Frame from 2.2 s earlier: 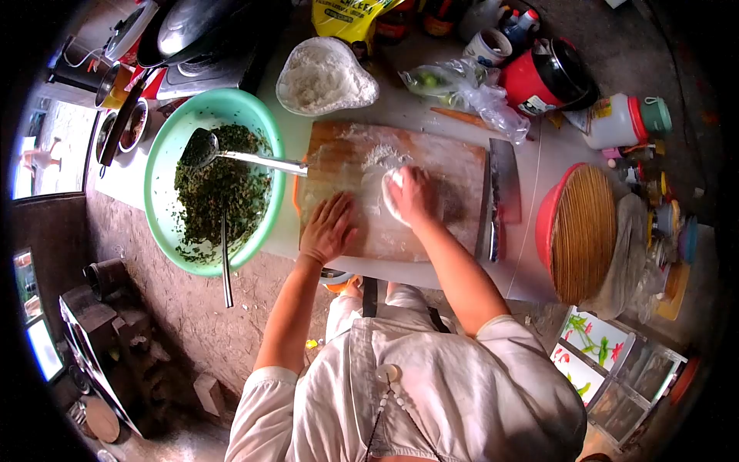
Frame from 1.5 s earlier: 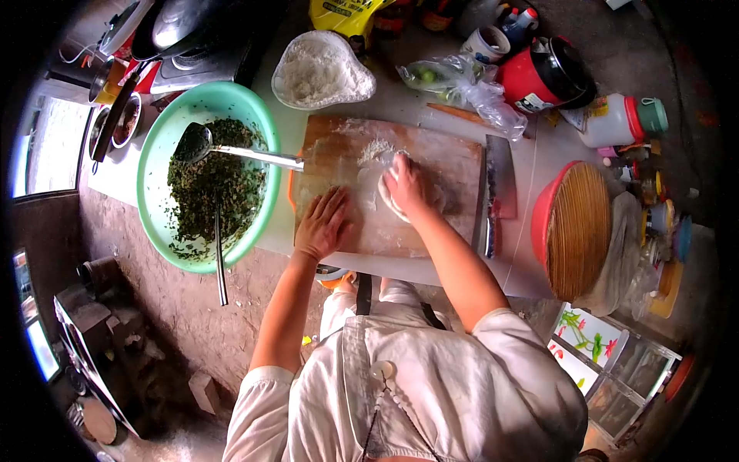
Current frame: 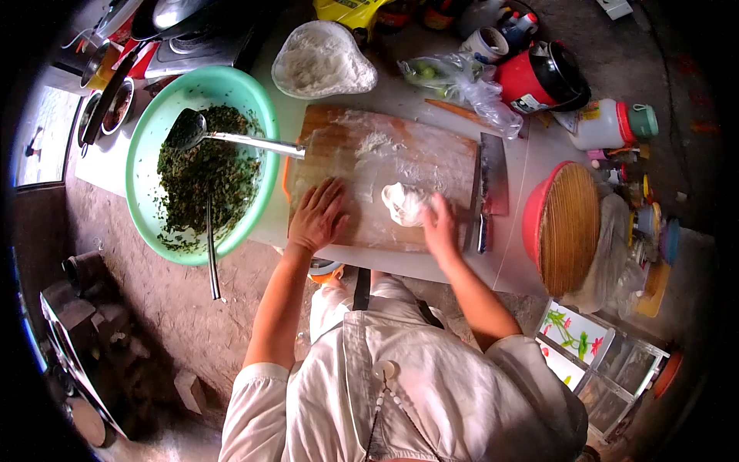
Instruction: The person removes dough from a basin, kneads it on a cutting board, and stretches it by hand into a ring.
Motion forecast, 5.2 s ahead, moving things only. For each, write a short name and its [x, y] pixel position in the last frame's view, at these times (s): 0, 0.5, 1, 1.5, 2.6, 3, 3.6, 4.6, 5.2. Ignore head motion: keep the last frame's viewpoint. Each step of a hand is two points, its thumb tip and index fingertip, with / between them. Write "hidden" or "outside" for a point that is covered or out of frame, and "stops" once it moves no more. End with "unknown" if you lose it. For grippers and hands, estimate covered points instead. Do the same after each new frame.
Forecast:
white dough lump: [405, 204] [349, 195] [349, 195] [349, 195] [349, 195] [349, 195] [427, 196] [420, 208] [411, 186]
left hand: [345, 214]/[342, 191] [348, 214]/[321, 177] [347, 211]/[323, 176] [347, 213]/[324, 176] [349, 213]/[325, 177] [346, 211]/[321, 177] [429, 221]/[429, 189] [332, 205]/[328, 189] [333, 201]/[327, 188]
right hand: [424, 207]/[435, 193] [408, 196]/[421, 168] [395, 255]/[412, 224] [389, 232]/[408, 203] [401, 248]/[411, 215] [414, 217]/[411, 208] [449, 192]/[446, 185] [422, 194]/[427, 193] [395, 155]/[399, 153]

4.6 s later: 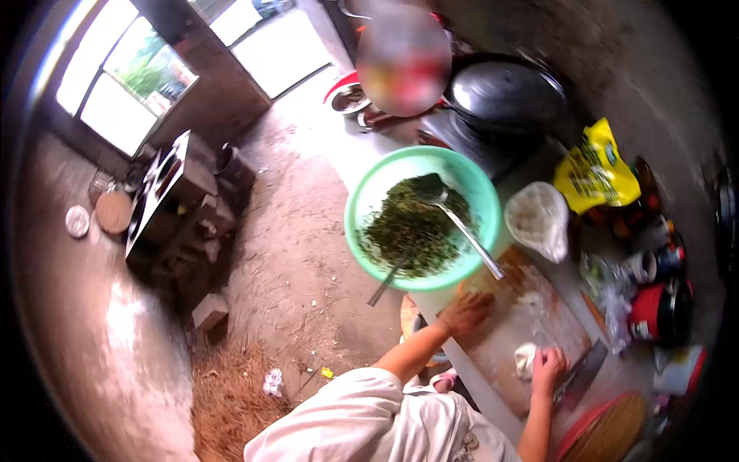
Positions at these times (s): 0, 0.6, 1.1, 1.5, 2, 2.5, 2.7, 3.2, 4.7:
white dough lump: [528, 362] [531, 345] [526, 363] [544, 345] [524, 360] [537, 355] [526, 360] [518, 358] [515, 367]
right hand: [538, 352]/[541, 354] [540, 316]/[543, 317] [528, 358]/[536, 359] [554, 319]/[556, 322] [533, 348]/[541, 347] [565, 332]/[557, 341] [550, 343]/[549, 344] [511, 341]/[518, 339] [524, 355]/[530, 356]

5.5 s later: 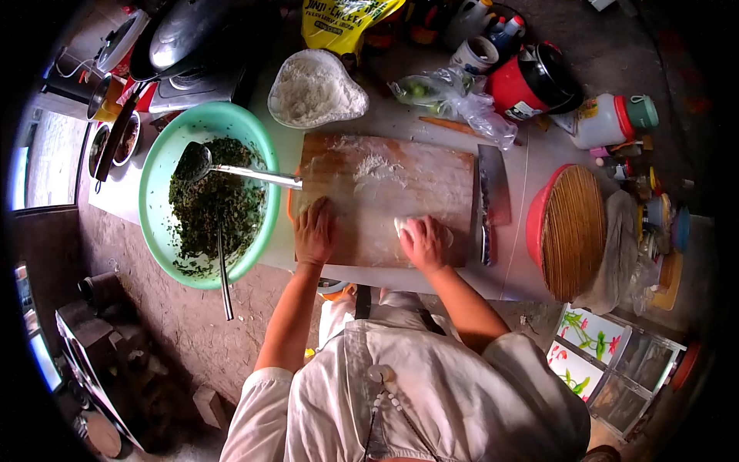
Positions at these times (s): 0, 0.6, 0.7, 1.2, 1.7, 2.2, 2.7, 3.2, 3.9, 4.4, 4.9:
white dough lump: [416, 232] [421, 206] [413, 213] [375, 179] [418, 219] [424, 209] [407, 228] [413, 201] [423, 198] [408, 227] [412, 208]
right hand: [404, 232]/[412, 223] [424, 200]/[437, 187] [407, 220]/[426, 198] [381, 189]/[370, 178] [432, 204]/[435, 188] [423, 173]/[428, 175] [405, 212]/[410, 205] [397, 163]/[409, 175] [426, 165]/[434, 171] [407, 204]/[419, 193] [405, 169]/[413, 180]

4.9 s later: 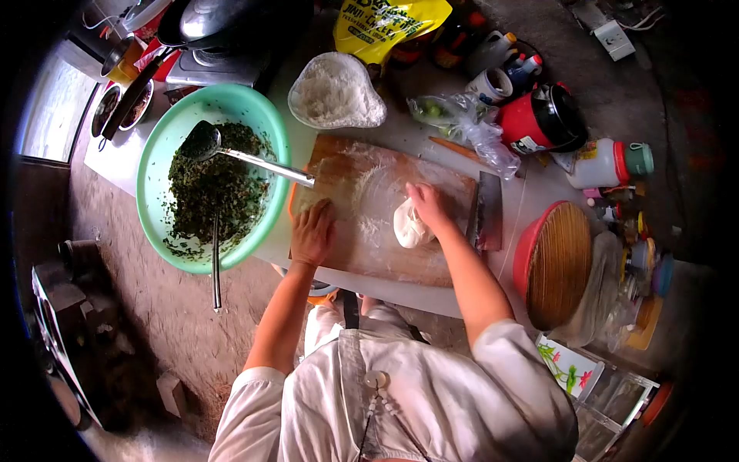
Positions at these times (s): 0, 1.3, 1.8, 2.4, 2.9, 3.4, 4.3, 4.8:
white dough lump: [412, 223] [393, 251] [402, 222] [405, 222] [407, 237] [416, 241] [391, 206] [403, 242]
left hand: [332, 224]/[330, 205] [334, 222]/[330, 205] [332, 224]/[329, 204] [332, 222]/[329, 205] [334, 222]/[329, 206] [334, 225]/[331, 207] [341, 240]/[340, 220] [345, 224]/[348, 196]
right hand: [412, 184]/[417, 196] [404, 238]/[409, 229] [396, 188]/[404, 192] [409, 188]/[415, 195] [421, 218]/[422, 215] [428, 215]/[421, 218] [396, 170]/[397, 184] [400, 228]/[410, 226]

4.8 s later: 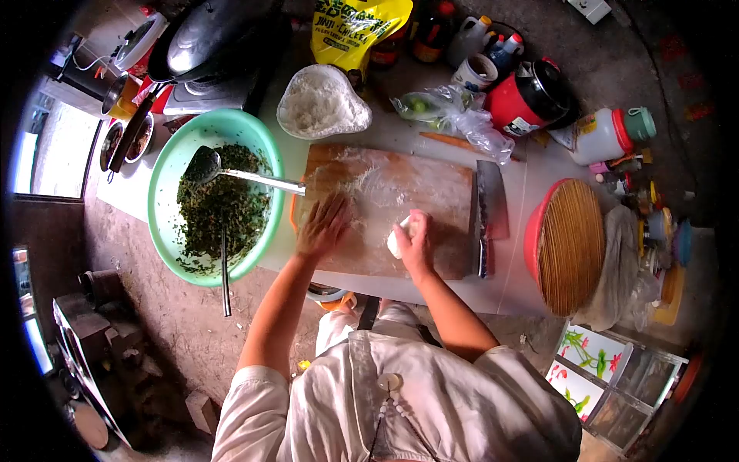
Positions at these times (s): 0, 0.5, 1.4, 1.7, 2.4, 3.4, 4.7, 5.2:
white dough lump: [401, 238] [402, 204] [387, 230] [381, 248] [389, 223] [394, 245] [400, 248] [406, 240]
left hand: [345, 227]/[343, 200] [347, 242]/[339, 214] stops
right hand: [396, 224]/[406, 222] [401, 171]/[411, 185] [397, 206]/[398, 200] [392, 222]/[402, 214] [385, 194]/[387, 199] [407, 222]/[411, 224] [412, 222]/[418, 226] [425, 213]/[414, 221]

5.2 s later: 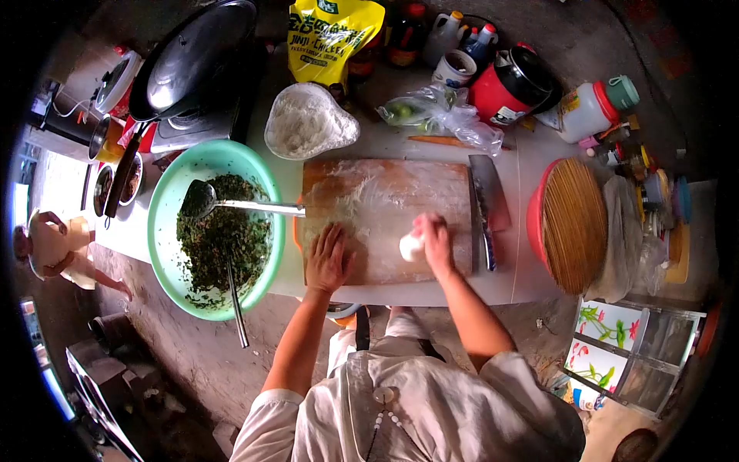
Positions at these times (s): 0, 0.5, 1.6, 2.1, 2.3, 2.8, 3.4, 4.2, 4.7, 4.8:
white dough lump: [412, 246] [415, 218] [392, 221] [390, 242] [397, 237] [374, 258] [394, 251] [397, 238] [394, 240] [391, 246]
right hand: [426, 217]/[416, 226] [417, 197]/[420, 200] [387, 192]/[394, 199] [386, 215]/[397, 212] [431, 194]/[404, 203] [378, 251]/[391, 227] [389, 248]/[399, 227] [412, 217]/[421, 189] [400, 230]/[412, 218] [393, 242]/[405, 228]

